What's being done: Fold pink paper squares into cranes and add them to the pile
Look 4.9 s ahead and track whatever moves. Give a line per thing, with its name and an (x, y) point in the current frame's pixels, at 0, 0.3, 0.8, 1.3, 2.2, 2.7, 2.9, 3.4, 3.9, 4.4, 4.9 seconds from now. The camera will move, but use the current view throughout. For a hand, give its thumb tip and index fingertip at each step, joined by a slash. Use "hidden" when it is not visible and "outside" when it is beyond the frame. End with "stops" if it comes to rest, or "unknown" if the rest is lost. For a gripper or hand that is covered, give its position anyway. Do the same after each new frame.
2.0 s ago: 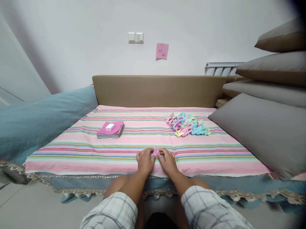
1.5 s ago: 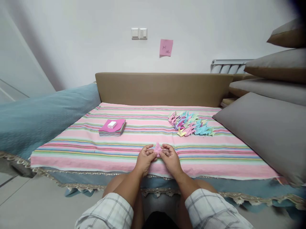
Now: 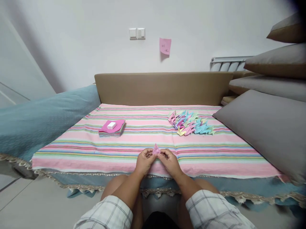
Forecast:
pink paper crane: (156, 151) (158, 152) (160, 152) (159, 153) (160, 157) (161, 159) (160, 157) (158, 154) stops
left hand: (159, 154)/(156, 151) (161, 156)/(158, 153) (159, 155)/(160, 153) (159, 155)/(159, 155) (162, 159)/(159, 159) (163, 161)/(159, 160) (162, 159)/(158, 159) (158, 155)/(158, 156) (157, 155)/(156, 156) (157, 153)/(155, 153) (156, 154)/(155, 153)
right hand: (159, 154)/(158, 154) (159, 153)/(160, 156) (161, 152)/(160, 153) (160, 152)/(160, 153) (160, 151)/(161, 159) (161, 151)/(162, 160) (161, 151)/(160, 159) (159, 153)/(158, 155) stops

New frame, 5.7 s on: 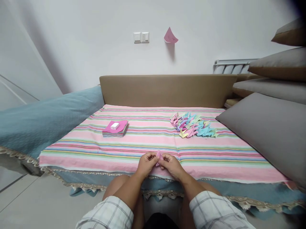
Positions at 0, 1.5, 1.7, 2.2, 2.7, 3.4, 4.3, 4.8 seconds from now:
left hand: (160, 157)/(159, 157) (159, 157)/(159, 157) (159, 157)/(159, 157) (160, 158)/(159, 161) (160, 158)/(159, 162) (162, 160)/(160, 162) stops

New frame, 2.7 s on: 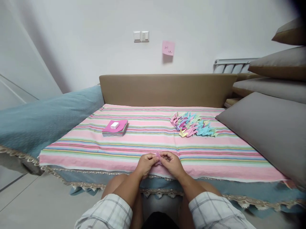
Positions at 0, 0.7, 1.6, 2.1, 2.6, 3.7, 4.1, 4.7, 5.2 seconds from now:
left hand: (160, 157)/(159, 161) (161, 159)/(160, 162) (161, 161)/(161, 162) (162, 162)/(160, 163) (161, 159)/(159, 161) (158, 155)/(156, 161) (158, 155)/(159, 155) (160, 157)/(158, 153) (159, 157)/(158, 156)
right hand: (159, 158)/(159, 156) (160, 159)/(160, 157) (160, 159)/(160, 158) (161, 157)/(161, 159) (162, 155)/(161, 156) (154, 164)/(156, 167) (157, 159)/(158, 162) (160, 154)/(160, 156) (159, 157)/(160, 157)

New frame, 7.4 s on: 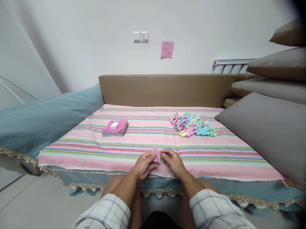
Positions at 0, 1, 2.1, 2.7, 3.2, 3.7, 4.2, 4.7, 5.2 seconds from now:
pink paper crane: (157, 155) (159, 159) (159, 162) (157, 161) (156, 160) (156, 160) (156, 159) (155, 159) (158, 154)
left hand: (157, 154)/(156, 156) (160, 158)/(160, 162) (161, 161)/(158, 165) (160, 161)/(157, 161) (159, 159)/(157, 159) (160, 159)/(158, 159) (158, 158)/(158, 158) (158, 157)/(156, 159) (158, 157)/(155, 154)
right hand: (162, 154)/(161, 153) (163, 158)/(160, 149) (162, 159)/(161, 159) (161, 159)/(160, 159) (161, 159)/(159, 159) (162, 159)/(160, 159) (160, 160)/(160, 156) (155, 163)/(157, 166) (158, 157)/(160, 161)

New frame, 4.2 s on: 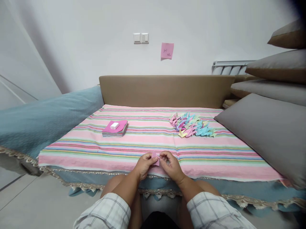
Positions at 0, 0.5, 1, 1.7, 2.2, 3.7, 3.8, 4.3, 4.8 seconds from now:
right hand: (160, 160)/(159, 156) (154, 163)/(157, 166) (157, 157)/(159, 162) (166, 150)/(161, 153) (161, 156)/(161, 156) (160, 155)/(162, 155) (160, 154)/(162, 154) (161, 154)/(161, 154) (158, 155)/(160, 156)

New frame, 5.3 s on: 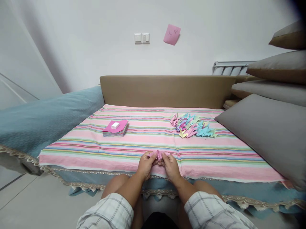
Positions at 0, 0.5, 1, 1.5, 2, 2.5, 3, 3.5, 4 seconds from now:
left hand: (157, 154)/(157, 155) (159, 154)/(158, 159) (158, 153)/(159, 156) (156, 150)/(159, 152) (159, 153)/(160, 156) (158, 152)/(161, 156) (157, 151)/(157, 153) (156, 151)/(156, 153) (152, 149)/(151, 153)
right hand: (162, 154)/(160, 157) (161, 154)/(160, 157) (162, 153)/(162, 159) (163, 151)/(164, 156) (161, 153)/(162, 158) (163, 151)/(164, 157) (165, 150)/(166, 156) (167, 150)/(166, 154) (170, 149)/(171, 151)

